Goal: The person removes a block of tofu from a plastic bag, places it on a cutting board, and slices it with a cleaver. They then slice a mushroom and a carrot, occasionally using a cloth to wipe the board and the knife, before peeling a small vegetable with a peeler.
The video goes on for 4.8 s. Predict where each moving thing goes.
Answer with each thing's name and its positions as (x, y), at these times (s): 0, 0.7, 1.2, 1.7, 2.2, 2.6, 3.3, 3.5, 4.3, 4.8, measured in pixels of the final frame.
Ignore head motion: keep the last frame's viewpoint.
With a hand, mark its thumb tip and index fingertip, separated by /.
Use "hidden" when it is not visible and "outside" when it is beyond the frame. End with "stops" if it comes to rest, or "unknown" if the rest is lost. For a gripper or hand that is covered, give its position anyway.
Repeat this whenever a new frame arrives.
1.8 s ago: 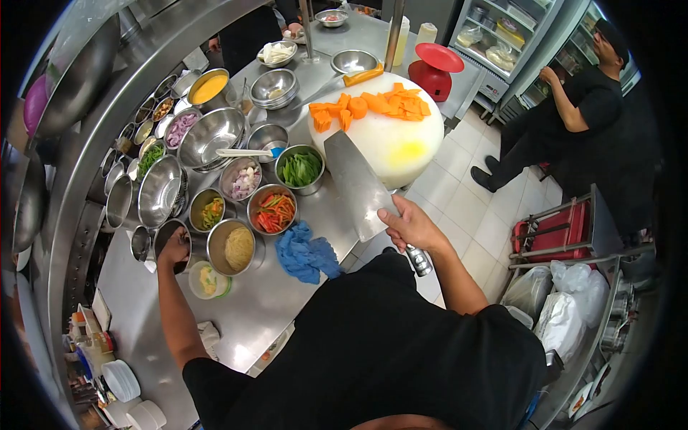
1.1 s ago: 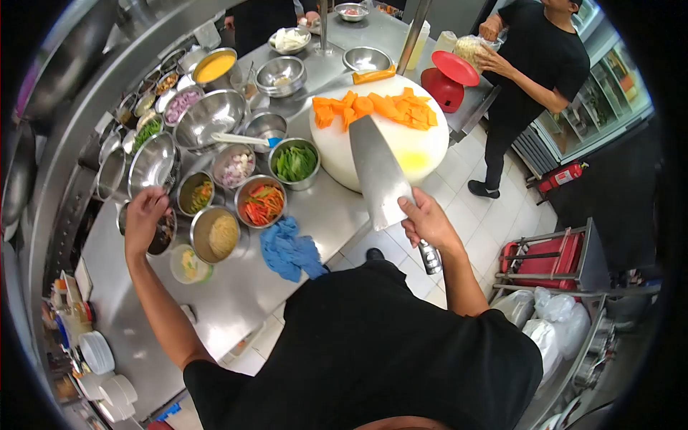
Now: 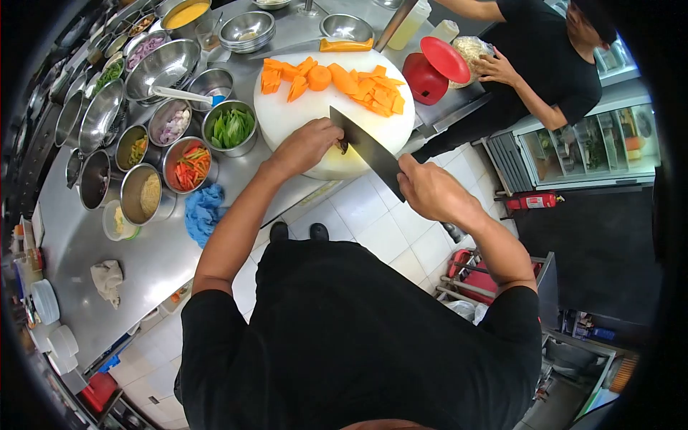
steel cleaver: (373, 155) (365, 158) (368, 159) (372, 159) (378, 161) (353, 168) (350, 168) (350, 168) (364, 167) (369, 162)
dark shiitake mushroom: (343, 143) (336, 146) (335, 147) (333, 148) (332, 132) stops
dark shiitake mushroom: hidden hidden hidden hidden hidden hidden hidden hidden (288, 126) (324, 146)
left hand: (333, 143)/(340, 137) (330, 143)/(335, 139) (329, 144)/(333, 141) (329, 144)/(333, 142) (320, 146)/(328, 137) (96, 154)/(96, 151) (114, 169)/(117, 166) (113, 167)/(115, 165) (295, 134)/(296, 121) (319, 158)/(322, 143)
right hand: (405, 176)/(415, 174) (395, 181)/(405, 179) (398, 181)/(408, 177) (402, 178)/(414, 175) (405, 182)/(415, 177) (383, 187)/(394, 187) (379, 199)/(392, 196) (379, 199)/(394, 198) (392, 187)/(402, 193) (395, 181)/(407, 187)

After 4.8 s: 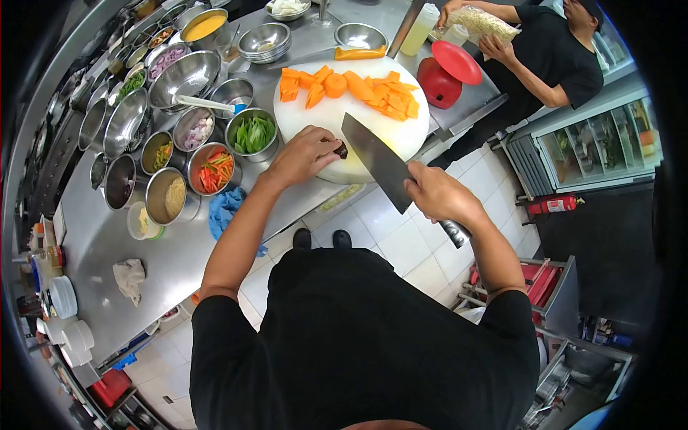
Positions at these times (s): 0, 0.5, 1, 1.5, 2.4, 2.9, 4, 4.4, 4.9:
steel cleaver: (383, 163) (376, 158) (365, 157) (364, 158) (370, 163) (378, 163) (396, 164) (380, 165) (396, 161)
dark shiitake mushroom: (341, 150) (351, 147) (350, 147) (349, 147) (347, 144) (347, 143) (359, 145) (338, 149) (337, 149)
left hand: (336, 161)/(339, 147) (346, 147)/(349, 143) (345, 148)/(348, 144) (342, 147)/(344, 144) (340, 150)/(340, 147) (338, 147)/(333, 139) (350, 150)/(351, 143) (334, 152)/(340, 142) (336, 141)/(336, 134)
right hand: (409, 181)/(421, 187) (402, 182)/(413, 178) (399, 189)/(403, 185) (398, 189)/(402, 186) (395, 183)/(410, 184) (407, 186)/(420, 187) (423, 186)/(437, 190) (409, 187)/(420, 188) (423, 186)/(435, 196)

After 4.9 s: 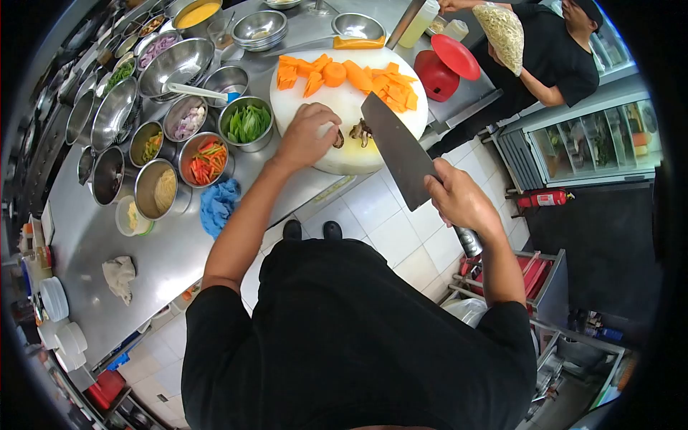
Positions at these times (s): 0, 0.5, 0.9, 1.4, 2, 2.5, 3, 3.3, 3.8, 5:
steel cleaver: (401, 153) (405, 157) (391, 159) (365, 155) (365, 157) (369, 159) (366, 159) (375, 154) (362, 164) (360, 165)
dark shiitake mushroom: (338, 139) (363, 133) (336, 137) (340, 140) (338, 142) (338, 143) (336, 143) (339, 144) hidden hidden
left hand: (337, 131)/(336, 123) (361, 133)/(359, 130) (329, 140)/(334, 133) (334, 140)/(335, 137) (331, 141)/(334, 136) (329, 141)/(331, 138) (328, 141)/(331, 138) (331, 141)/(337, 136) (178, 115)/(175, 105) (130, 168)/(125, 168)
right hand: (427, 178)/(439, 188) (428, 182)/(432, 192) (418, 182)/(426, 187) (401, 185)/(406, 181) (393, 178)/(405, 177) (399, 180)/(411, 180) (394, 178)/(408, 182) (399, 179)/(410, 182) (391, 180)/(405, 182) (383, 186)/(395, 187)

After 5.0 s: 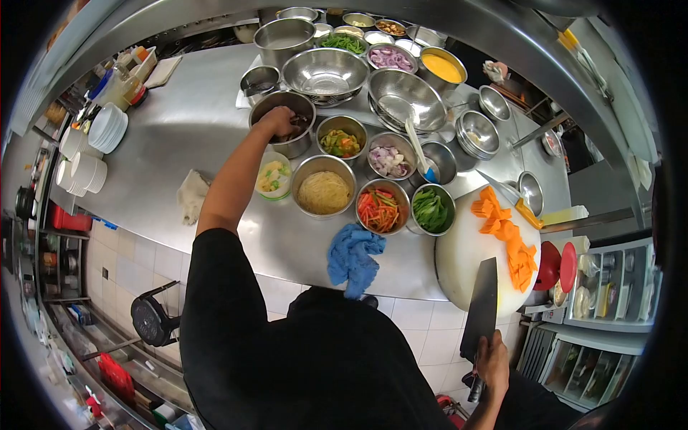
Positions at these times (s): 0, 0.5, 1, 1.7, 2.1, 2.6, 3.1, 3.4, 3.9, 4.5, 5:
steel cleaver: (480, 314) (483, 310) (487, 312) (495, 314) (493, 314) (495, 311) (491, 310) (489, 309) (486, 312) (498, 316) (491, 333)
dark shiitake mushroom: hidden hidden hidden (478, 258) (479, 279) (480, 287) (479, 288) (478, 287) (477, 285) (485, 287) hidden
left hand: (298, 130)/(292, 124) (296, 120)/(288, 122) (274, 117)/(274, 117) (473, 261)/(481, 256) (472, 281)/(480, 272) (478, 283)/(479, 283) (476, 283)/(478, 282) (476, 283)/(477, 282) (476, 282)/(477, 280) (476, 283)/(479, 281) (482, 321)/(501, 305)
right hand: (483, 339)/(487, 343) (482, 340)/(488, 344) (482, 341)/(487, 344) (496, 340)/(494, 347) (495, 339)/(497, 341) (492, 348)/(496, 346) (485, 346)/(489, 344) (484, 347)/(489, 346) (484, 344)/(487, 344) (494, 347)/(492, 351) (468, 360)/(482, 345)

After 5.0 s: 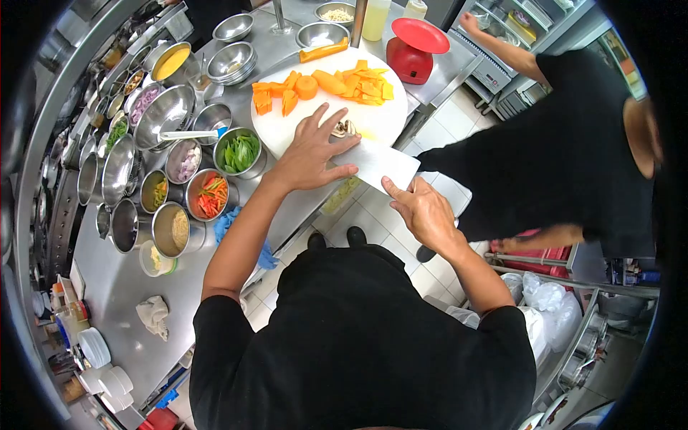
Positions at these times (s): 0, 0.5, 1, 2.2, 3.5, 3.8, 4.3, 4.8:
steel cleaver: (382, 166) (401, 170) (367, 171) (493, 63) outside outside (493, 1) (498, 27)
pile of mushroom slices: (344, 129) (341, 136) (346, 130) (457, 21) (337, 14) stops
left hand: (353, 169)/(356, 137) (330, 131)/(335, 113) (363, 136)/(352, 114) (472, 21)/(463, 10) outside outside outside (356, 128)/(352, 129)
right hand: (395, 209)/(386, 184) (428, 214)/(424, 200) (382, 197)/(383, 203) (504, 78)/(505, 86) outside outside (505, 21)/(504, 24) (508, 48)/(505, 52)

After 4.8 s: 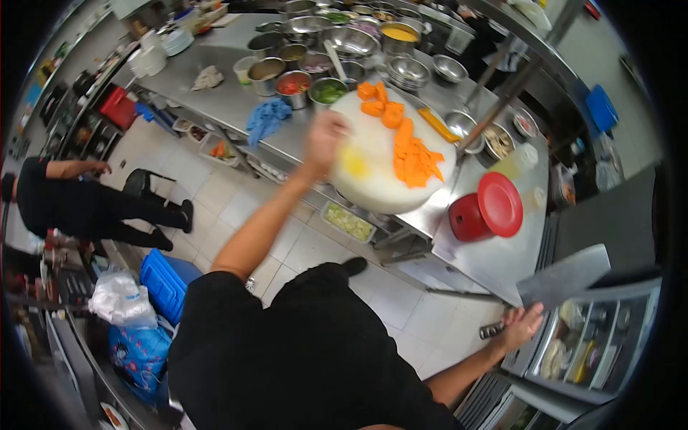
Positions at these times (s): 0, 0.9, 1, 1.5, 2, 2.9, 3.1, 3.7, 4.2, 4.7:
steel cleaver: (559, 279) (351, 167) (331, 156) (279, 176) (278, 152) (449, 208) (437, 191) (442, 159) (458, 162) (468, 120)
blue cloth: (268, 119) (267, 117) (273, 125) (264, 137) (253, 149) (338, 162) (290, 175) (276, 124) stops
yellow-handled knife: (426, 114) (426, 114) (426, 114) (426, 114) (426, 114) (426, 114) (426, 114) (426, 114) (435, 121) (428, 98)
left hand: (340, 128)/(341, 129) (282, 121)/(275, 113) (283, 123)/(273, 123) (283, 137)/(284, 115) (265, 118)/(286, 114) (343, 167)/(337, 163) (301, 154)/(293, 163) (303, 81)/(302, 81) (428, 124)/(442, 124) (427, 103)/(438, 104)
right hand: (539, 303)/(533, 305) (340, 199)/(343, 206) (323, 184)/(326, 191) (271, 180)/(276, 183) (284, 177)/(283, 180) (437, 243)/(432, 245) (429, 229)/(425, 231) (427, 194)/(420, 199) (439, 201)/(445, 192) (462, 159)/(445, 168)

